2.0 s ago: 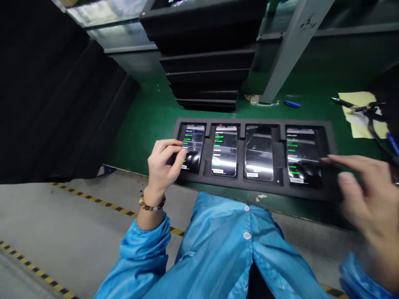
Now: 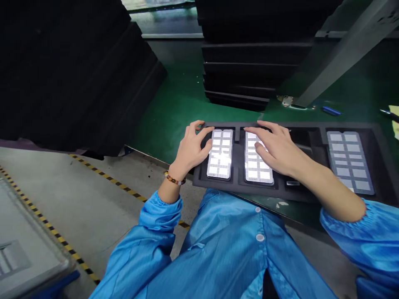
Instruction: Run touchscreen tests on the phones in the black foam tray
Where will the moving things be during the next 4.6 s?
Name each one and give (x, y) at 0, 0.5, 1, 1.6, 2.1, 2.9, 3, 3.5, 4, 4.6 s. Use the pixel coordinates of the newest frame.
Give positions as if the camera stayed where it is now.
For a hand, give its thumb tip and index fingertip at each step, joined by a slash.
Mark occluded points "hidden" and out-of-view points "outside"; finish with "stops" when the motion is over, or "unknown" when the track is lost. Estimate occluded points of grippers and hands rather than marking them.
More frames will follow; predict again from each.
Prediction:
left hand: (210, 141)/(213, 129) (209, 159)/(213, 145) (207, 185)/(210, 175) (221, 189)/(229, 180) (220, 167)/(231, 155) (212, 141)/(217, 132) (209, 142)/(215, 132) (213, 142)/(217, 132) (215, 158)/(223, 148) (213, 185)/(222, 178)
right hand: (258, 144)/(246, 131) (256, 166)/(245, 153) (260, 196)/(245, 182) (285, 202)/(272, 181) (279, 168)/(269, 150) (253, 146)/(246, 131) (253, 146)/(246, 131) (266, 144)/(259, 130) (267, 165)/(256, 150) (275, 194)/(260, 182)

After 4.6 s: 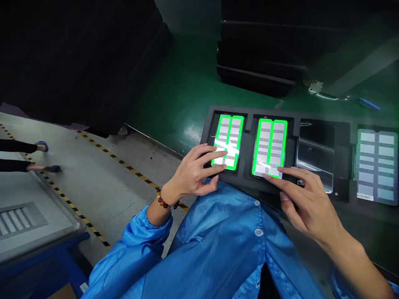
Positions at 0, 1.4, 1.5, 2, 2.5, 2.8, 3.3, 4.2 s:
left hand: (215, 176)/(226, 169) (221, 169)/(231, 160) (220, 168)/(230, 160) (223, 160)/(232, 149) (224, 152)/(231, 144) (216, 149)/(223, 142) (227, 146)/(233, 137) (217, 135)/(222, 125)
right hand: (283, 193)/(269, 178) (283, 184)/(271, 166) (287, 185)/(275, 166) (278, 173)/(267, 155) (263, 161)/(254, 144) (290, 163)/(282, 147) (272, 154)/(263, 138) (287, 143)/(276, 129)

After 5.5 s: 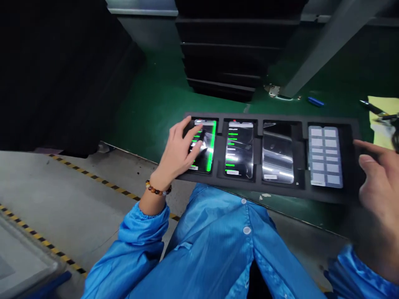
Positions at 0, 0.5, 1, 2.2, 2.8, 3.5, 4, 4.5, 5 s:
left hand: (200, 143)/(201, 126) (184, 132)/(187, 120) (182, 130)/(186, 119) (181, 128)/(180, 117) stops
right hand: (365, 162)/(363, 143) (313, 147)/(303, 133) (315, 206)/(305, 184) (340, 161)/(333, 143) (318, 147)/(309, 131) (335, 211)/(324, 188) (344, 202)/(329, 181) (342, 198)/(331, 177) (344, 191)/(333, 169)

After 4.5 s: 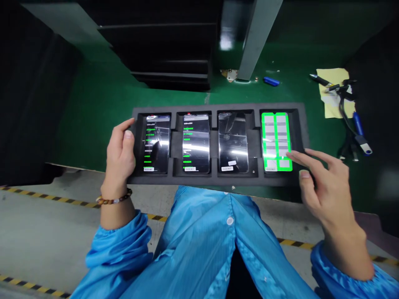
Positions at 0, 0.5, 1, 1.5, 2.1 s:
right hand: (300, 172)/(288, 154) (301, 165)/(290, 146) (294, 158)/(286, 140) (292, 150)/(286, 132) (295, 130)/(290, 114)

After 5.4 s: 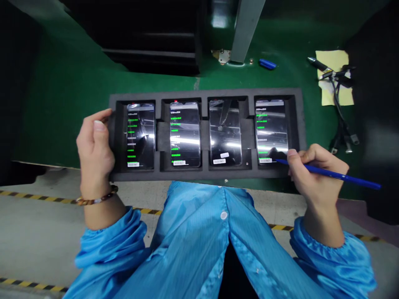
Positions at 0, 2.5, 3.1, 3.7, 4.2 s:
blue pen: (330, 174) (312, 159) (316, 163) (197, 169) (190, 166)
right hand: (285, 154)/(303, 172) (298, 144)/(277, 137) (291, 151)/(280, 136) (197, 160)/(186, 152) (191, 155)/(181, 146)

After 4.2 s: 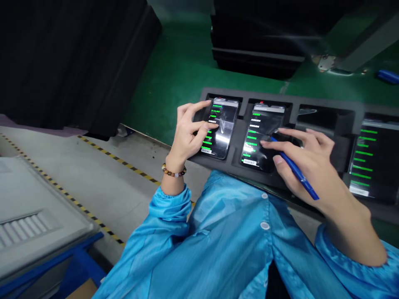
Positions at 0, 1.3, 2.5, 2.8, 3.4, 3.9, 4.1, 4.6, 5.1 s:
blue pen: (295, 169) (294, 165) (295, 173) (295, 174) (295, 174) outside outside outside outside
left hand: (208, 124)/(218, 125) (213, 126)/(220, 125) (212, 125)/(219, 125) (212, 124)/(220, 119) (212, 125)/(219, 125) (209, 122)/(216, 113) (208, 122)/(215, 109) (207, 121)/(215, 104) (207, 121)/(215, 104)
right hand: (277, 157)/(266, 145) (279, 157)/(267, 145) (277, 164)/(265, 150) (277, 164)/(265, 151) (277, 165)/(265, 152) outside outside (392, 187)/outside (394, 189)/outside

